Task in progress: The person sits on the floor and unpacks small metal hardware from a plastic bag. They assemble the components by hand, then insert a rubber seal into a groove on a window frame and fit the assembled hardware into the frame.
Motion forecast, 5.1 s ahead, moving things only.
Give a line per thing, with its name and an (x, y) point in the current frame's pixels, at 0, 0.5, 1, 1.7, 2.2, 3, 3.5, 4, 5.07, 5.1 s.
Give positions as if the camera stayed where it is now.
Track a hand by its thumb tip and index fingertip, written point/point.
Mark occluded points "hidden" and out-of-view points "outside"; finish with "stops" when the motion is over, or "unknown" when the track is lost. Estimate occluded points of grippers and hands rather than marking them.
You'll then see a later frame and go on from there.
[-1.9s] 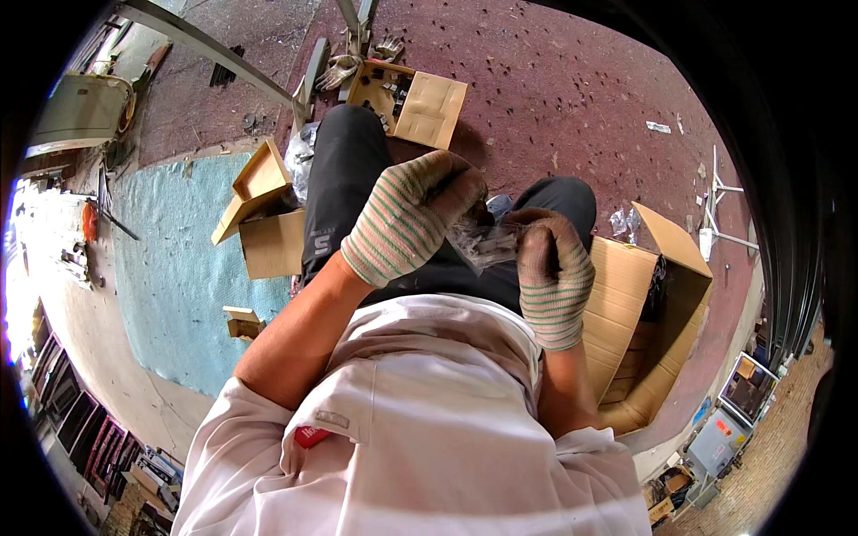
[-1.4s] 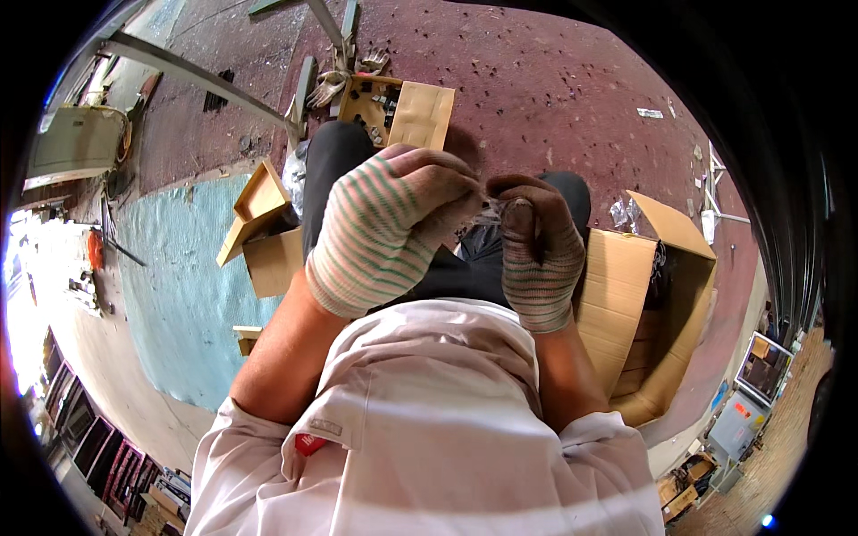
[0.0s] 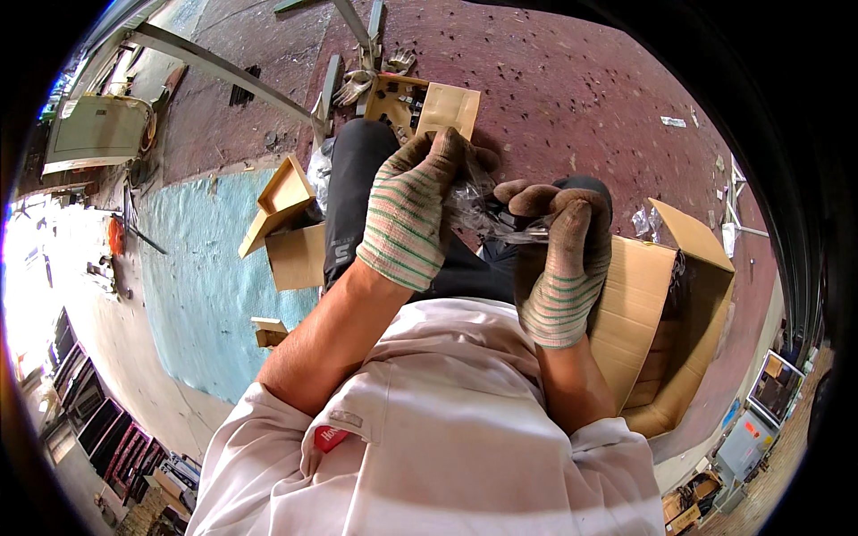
clear plastic bag: (485, 214) (498, 221) (513, 216) (514, 214) (495, 228) (496, 236) (499, 225) (500, 223) (493, 236) (492, 233)
bunch of small silver metal hardware: (493, 217) (506, 229) (518, 220) (514, 216) (540, 216) (516, 255) (504, 233) (506, 230) hidden hidden
small black plastic block: hidden hidden hidden (525, 206) (511, 219) hidden hidden hidden hidden hidden
left hand: (445, 129)/(472, 140) (448, 135)/(483, 147) (463, 146)/(495, 161) (430, 142)/(465, 142) (413, 133)/(497, 147) (447, 173)/(483, 175) (481, 223)/(493, 180) (458, 187)/(488, 189) (468, 186)/(493, 198) (469, 187)/(493, 198)
right hand: (581, 212)/(552, 203) (608, 230)/(575, 212) (593, 193)/(561, 195) (533, 224)/(521, 184) (539, 233)/(531, 208) (528, 232)/(531, 215) (515, 214)/(530, 211) (516, 202)/(527, 206) (494, 210)/(466, 223) (493, 212)/(465, 222)

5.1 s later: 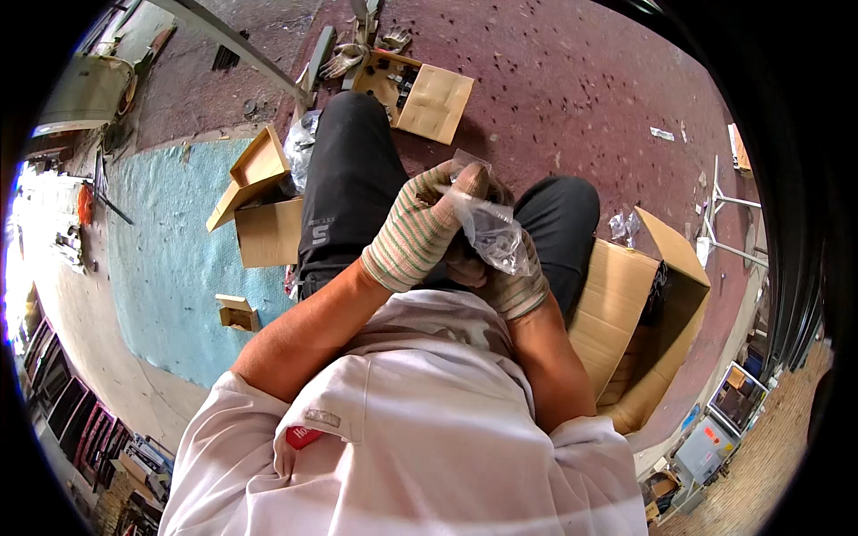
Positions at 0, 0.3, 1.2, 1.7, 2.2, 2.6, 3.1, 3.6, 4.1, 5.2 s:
clear plastic bag: (488, 228) (483, 216) (482, 217) (488, 232) (454, 244) (457, 253) (456, 261) (446, 264) (457, 265) (452, 287)
small black plastic block: hidden hidden hidden (480, 200) (467, 196) (473, 188) (471, 193) (451, 177) stops
left hand: (473, 177)/(493, 190) (462, 160)/(481, 179) (476, 155)/(488, 175) (485, 143)/(487, 173) (469, 139)/(473, 165) (473, 135)/(478, 165) (474, 144)/(478, 173) (457, 131)/(461, 159) (448, 135)/(462, 165) (447, 131)/(465, 162)
right hand: (489, 205)/(458, 212) (485, 222)/(477, 202) (489, 220)/(499, 227) (484, 249)/(503, 228) (455, 261)/(476, 278) (456, 290)/(477, 297) (449, 302)/(474, 315) (434, 320)/(463, 335) (462, 311)/(475, 296) (484, 224)/(454, 221)

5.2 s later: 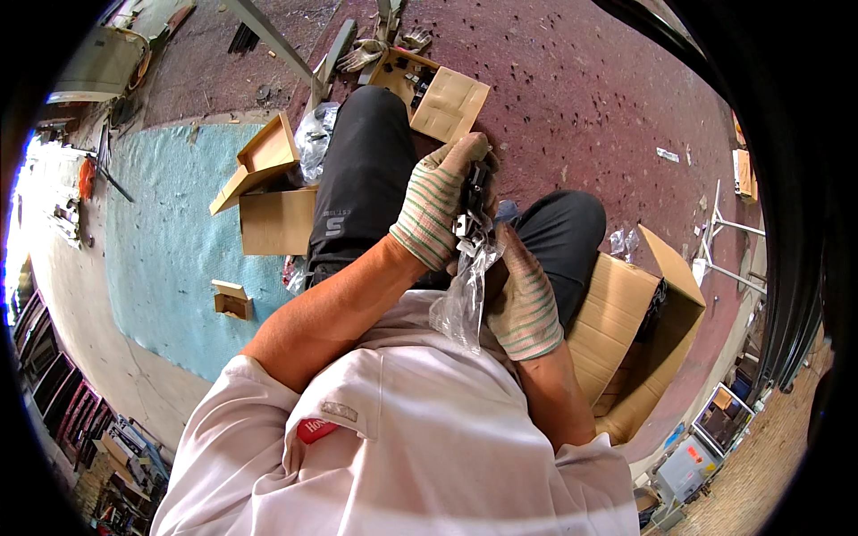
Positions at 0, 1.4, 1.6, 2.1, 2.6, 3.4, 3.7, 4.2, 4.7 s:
clear plastic bag: (466, 288) (444, 273) (444, 273) (444, 278) (450, 274) (466, 264) (472, 259) (489, 250) (495, 245)
bunch of small silver metal hardware: (469, 222) (473, 223) (473, 224) (474, 230) (478, 231) (490, 233) (494, 227) (506, 220) (510, 209)
left hand: (476, 135)/(489, 167) (482, 151)/(507, 171) (484, 155)/(512, 176) (484, 161)/(519, 179) (491, 164)/(528, 179) (487, 160)/(528, 167) (483, 161)/(525, 167) (485, 164)/(522, 171) (479, 177)/(509, 173)
right hand: (504, 229)/(472, 224) (489, 226)/(488, 219) (490, 227)/(491, 217) (492, 231)/(492, 212) (504, 225)/(496, 205) (523, 221)/(516, 208) (532, 220)/(528, 211) (545, 230)/(548, 219) (540, 240)/(547, 232)

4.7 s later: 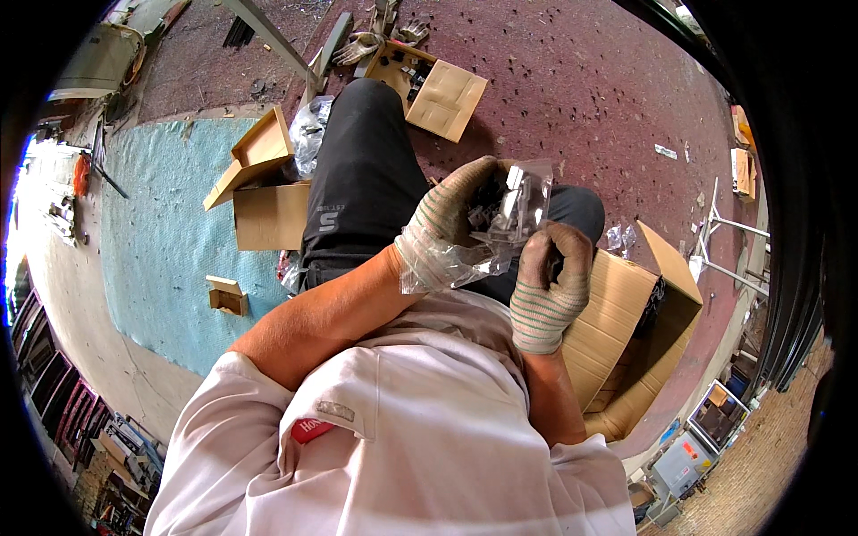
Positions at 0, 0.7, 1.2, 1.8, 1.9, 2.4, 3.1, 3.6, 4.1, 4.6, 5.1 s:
clear plastic bag: (493, 241) (490, 240) (482, 244) (501, 242) (505, 242) (513, 237) (519, 237) (516, 227) (499, 210) (534, 224) (596, 213)
bunch of small silver metal hardware: (509, 205) (499, 213) (478, 215) (483, 218) (483, 218) (485, 217) (482, 213) (484, 214) (480, 217) stops
left hand: (478, 172)/(508, 168) (480, 166)/(509, 175) (482, 160)/(509, 174) (479, 178)/(504, 176) stops
right hand: (539, 236)/(547, 229) (536, 246)/(550, 232) (528, 250)/(539, 239) (551, 245)/(563, 233) (552, 244)/(565, 231) (556, 236)/(568, 224) (574, 230)/(580, 220) (568, 223)/(574, 212) (552, 212)/(561, 198) (587, 218)/(588, 203) (605, 237)/(593, 213)

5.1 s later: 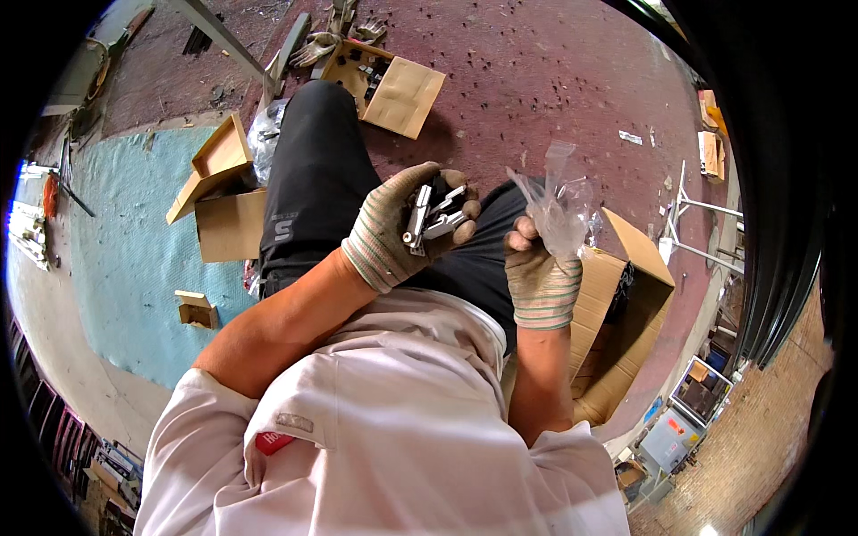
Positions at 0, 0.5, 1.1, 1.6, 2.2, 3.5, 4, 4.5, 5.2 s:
clear plastic bag: (556, 204) (564, 164) (581, 223) stops
small black plastic block: (438, 192) (439, 188) (438, 185) (437, 186) (439, 184) (454, 187) (448, 182) (512, 156) (529, 190)
left hand: (428, 165)/(456, 177) (430, 163)/(456, 173) (423, 160)/(454, 169) (424, 161)/(451, 169) (424, 158)/(453, 165) (463, 254)/(459, 180) (465, 246)/(452, 174) (423, 158)/(473, 167) (413, 151)/(474, 156)
right hand: (568, 227)/(554, 204) (570, 204)/(571, 190) (465, 228)/(483, 199) (454, 233)/(466, 204) (448, 242)/(460, 226) (449, 202)/(465, 163) (442, 193)/(448, 170) (547, 153)/(511, 138) (547, 162)/(531, 151)

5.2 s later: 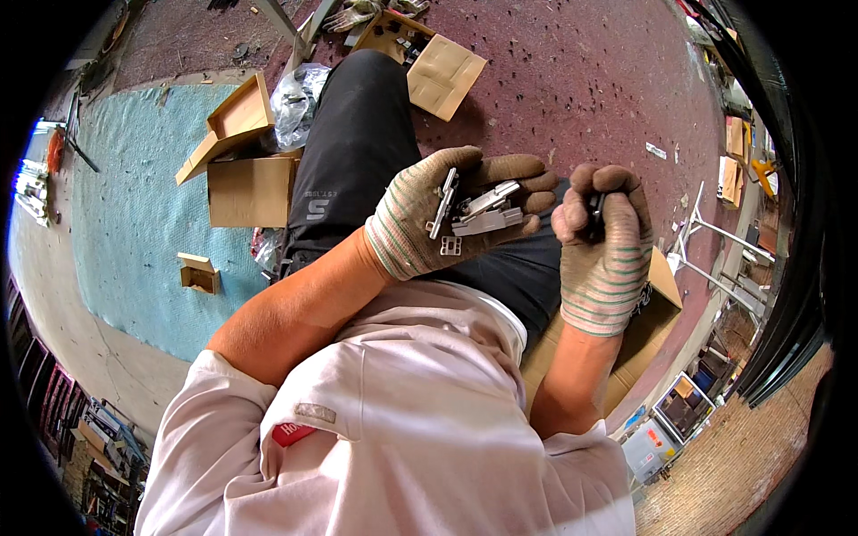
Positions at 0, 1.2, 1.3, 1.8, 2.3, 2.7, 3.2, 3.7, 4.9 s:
bunch of small silver metal hardware: (472, 210) (461, 210) (461, 209) (459, 203) (458, 198) (457, 195) (456, 196) (459, 198) (464, 192)
narrow black plastic piece: (463, 201) (473, 202) (502, 203) hidden hidden hidden hidden hidden hidden
left hand: (475, 146)/(535, 162) (483, 176)/(514, 171) (496, 212)/(516, 178) (468, 139)/(531, 144) (453, 131)/(533, 131) (459, 132)/(529, 133) (461, 139)/(529, 142) stops
right hand: (615, 190)/(602, 176) (469, 228)/(486, 176) (486, 228)/(504, 183) (560, 208)/(543, 201) (505, 218)/(509, 177) (489, 221)/(493, 182) (499, 227)/(488, 195) (496, 223)/(510, 197) (497, 219)/(499, 187)

